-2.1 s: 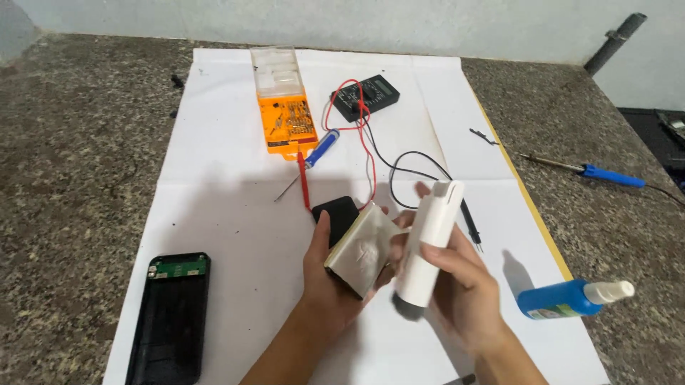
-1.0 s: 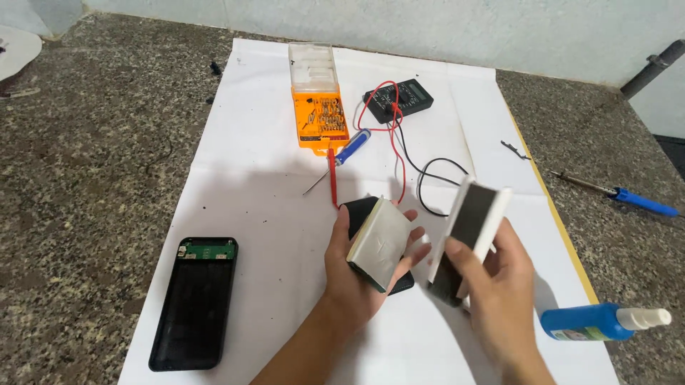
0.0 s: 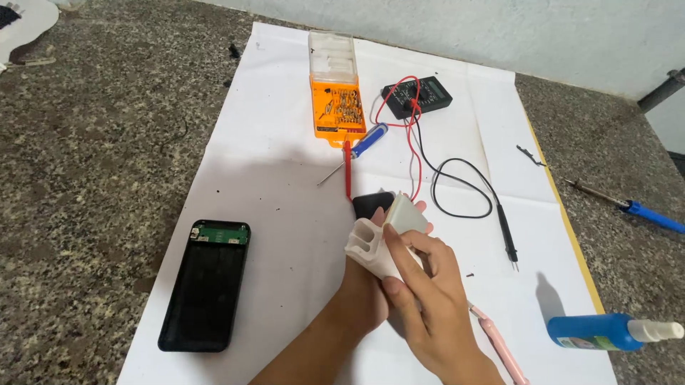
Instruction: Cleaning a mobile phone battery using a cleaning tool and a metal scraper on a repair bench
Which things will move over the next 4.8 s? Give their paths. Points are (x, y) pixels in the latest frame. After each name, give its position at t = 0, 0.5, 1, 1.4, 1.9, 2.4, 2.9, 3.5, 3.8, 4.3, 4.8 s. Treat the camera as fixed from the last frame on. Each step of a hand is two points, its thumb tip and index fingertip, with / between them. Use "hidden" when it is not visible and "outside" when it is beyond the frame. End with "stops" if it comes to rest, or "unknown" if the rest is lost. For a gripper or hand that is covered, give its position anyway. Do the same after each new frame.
silver pouch battery: (402, 221) (406, 220) (398, 242) (396, 253) (403, 254) (405, 255) (407, 254) (393, 240) (404, 228) (408, 228) (388, 250)
white cleaning brush tool: (375, 252) (376, 243) (392, 227) (406, 220) (420, 211) (430, 207) (433, 206) (432, 230) (367, 258) (376, 245) (406, 220)
left hand: (380, 213)/(417, 207) (392, 221)/(424, 200) (406, 231)/(435, 194) (399, 218)/(436, 198) (402, 219)/(424, 209) (403, 219)/(427, 210) (401, 222)/(429, 218) (367, 205)/(415, 203) (361, 200)/(419, 192) (366, 197)/(432, 193) (371, 203)/(414, 201)
right hand: (397, 279)/(390, 233) (392, 268)/(386, 225) (404, 253)/(399, 215) (414, 245)/(413, 206) (428, 233)/(432, 195) (437, 228)/(441, 189) (437, 228)/(446, 184) (442, 260)/(449, 224) (370, 283)/(374, 242) (377, 269)/(382, 230) (405, 242)/(411, 204)

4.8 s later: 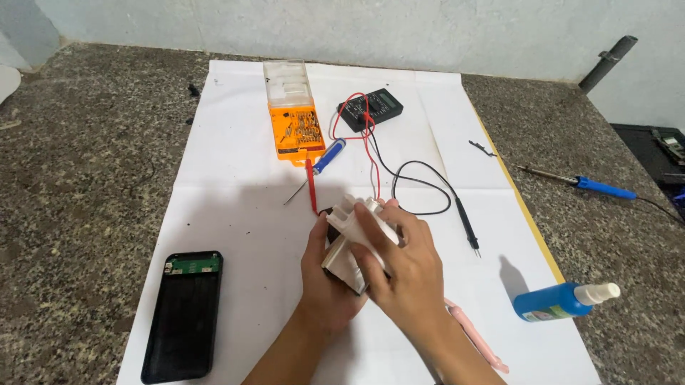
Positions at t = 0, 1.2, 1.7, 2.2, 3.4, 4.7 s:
silver pouch battery: (351, 255) (367, 250) (347, 233) (353, 228) (361, 254) (348, 231)
white cleaning brush tool: (359, 225) (442, 192) (325, 268) (331, 249) (377, 211) (327, 261)
left hand: (329, 214)/(368, 207) (325, 214)/(387, 203) (297, 212)/(363, 192) (310, 207)/(366, 197) (336, 215)/(371, 213) (297, 211)/(354, 193)
right hand: (361, 245)/(360, 210) (441, 202)/(458, 166) (333, 292)/(326, 253) (338, 269)/(331, 234) (382, 226)/(383, 190) (332, 282)/(326, 244)

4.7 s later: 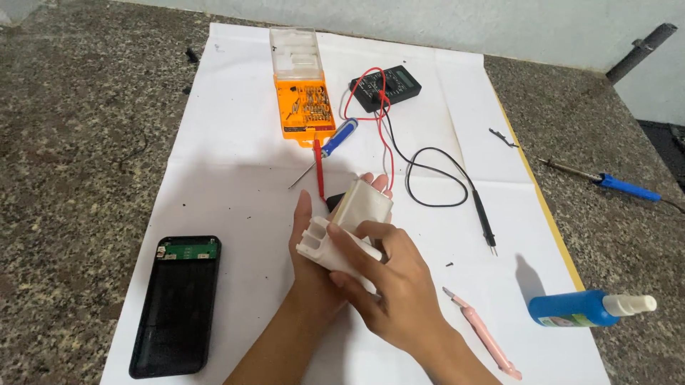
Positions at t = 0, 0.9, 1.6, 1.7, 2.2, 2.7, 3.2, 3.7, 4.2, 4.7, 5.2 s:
silver pouch battery: (358, 217) (358, 244) (365, 247) (366, 247) (368, 248) (370, 236) (357, 229) (348, 228) (335, 219) stops
white cleaning brush tool: (334, 250) (360, 219) (387, 204) (389, 202) (397, 202) (485, 178) (424, 200) (423, 202) (443, 228) (451, 242) (448, 241)
left hand: (303, 193)/(365, 176) (327, 190)/(398, 187) (326, 198)/(387, 196) (326, 196)/(389, 196) (332, 198)/(392, 201) (325, 187)/(392, 185) (312, 188)/(383, 173) (300, 189)/(366, 171) (278, 187)/(347, 163) stops
right hand: (339, 273)/(334, 232) (360, 242)/(362, 204) (380, 223)/(390, 180) (385, 223)/(394, 179) (393, 218)/(401, 178) (483, 194)/(512, 157) (424, 223)/(388, 199) (445, 241)/(388, 207) (470, 209)/(478, 168) (457, 222)/(471, 173) (446, 255)/(467, 167)

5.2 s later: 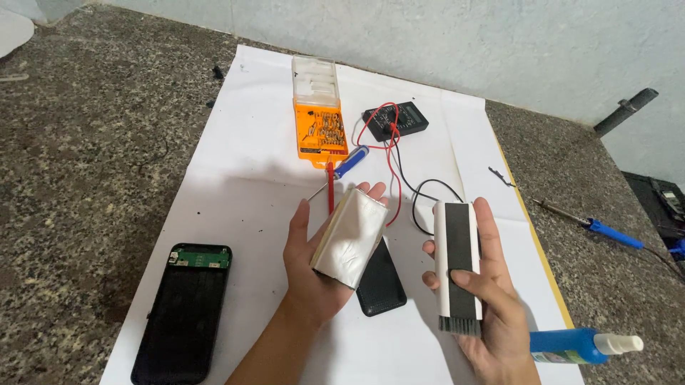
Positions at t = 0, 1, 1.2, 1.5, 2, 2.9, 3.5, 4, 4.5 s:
silver pouch battery: (350, 238) (397, 275) (382, 263) (363, 246) (370, 245) (378, 263) (370, 254) (380, 245) (384, 275)
white cleaning brush tool: (457, 267) (465, 265) (477, 265) (370, 273) (367, 273) (402, 244) (432, 224) (358, 273) (398, 239)
left hand: (304, 202)/(366, 187) (351, 220)/(440, 221) (332, 212)/(417, 208) (318, 209)/(381, 194) (324, 213)/(388, 203) (347, 215)/(413, 210) (334, 212)/(392, 207) (332, 218)/(404, 220) (350, 215)/(415, 220)
right hand: (455, 280)/(476, 200) (491, 238)/(467, 223) (506, 244)/(499, 224) (378, 307)/(376, 266) (373, 302)/(365, 268) (406, 268)/(404, 239) (442, 246)/(448, 215) (364, 294)/(355, 263) (405, 256)/(401, 229)

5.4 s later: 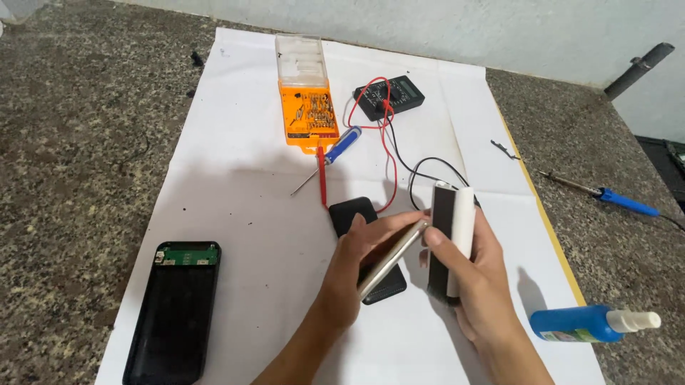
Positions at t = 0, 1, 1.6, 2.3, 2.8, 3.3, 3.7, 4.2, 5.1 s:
silver pouch battery: (392, 259) (397, 252) (406, 253) (396, 235) (353, 205) (383, 256) (379, 245) (389, 249) (386, 251)
white cleaning brush tool: (451, 244) (479, 265) (483, 269) (515, 267) (482, 247) stops
metal tweezers used as a scraper: hidden hidden hidden hidden outside outside (472, 205) (434, 224) (432, 228)
left hand: (359, 219)/(432, 217) (381, 264)/(388, 250) (388, 262)/(394, 255) (394, 249)/(401, 227) (342, 200)/(343, 196) (375, 245)/(382, 243) (373, 243)/(373, 248) (389, 251)/(392, 245) (385, 257)/(392, 246)
right hand: (428, 233)/(435, 220) (428, 235)/(435, 229) (433, 235)/(442, 230) (437, 251)/(451, 236) (453, 242)/(473, 213) outside (467, 200)/(464, 202) (434, 215)/(436, 221) (425, 218)/(432, 229)

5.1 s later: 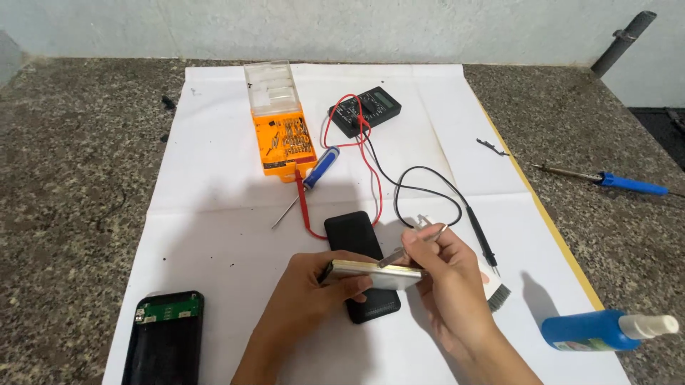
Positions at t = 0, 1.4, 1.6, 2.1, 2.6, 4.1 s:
silver pouch battery: (371, 275) (383, 295) (383, 296) (386, 299) (385, 301) (386, 296)
metal tweezers used as a scraper: (413, 246) (403, 265) (401, 266) (400, 274) (390, 275) (411, 271)
left hand: (370, 282)/(377, 269) (382, 309)/(389, 302) (383, 309)/(378, 310) (386, 312)/(382, 310) (385, 312)/(387, 306) (376, 304)/(391, 293)
right hand: (408, 234)/(417, 245) (399, 252)/(409, 262) (391, 255)/(403, 262) (397, 262)/(410, 271) (380, 263)/(398, 272) (397, 263)/(417, 265)

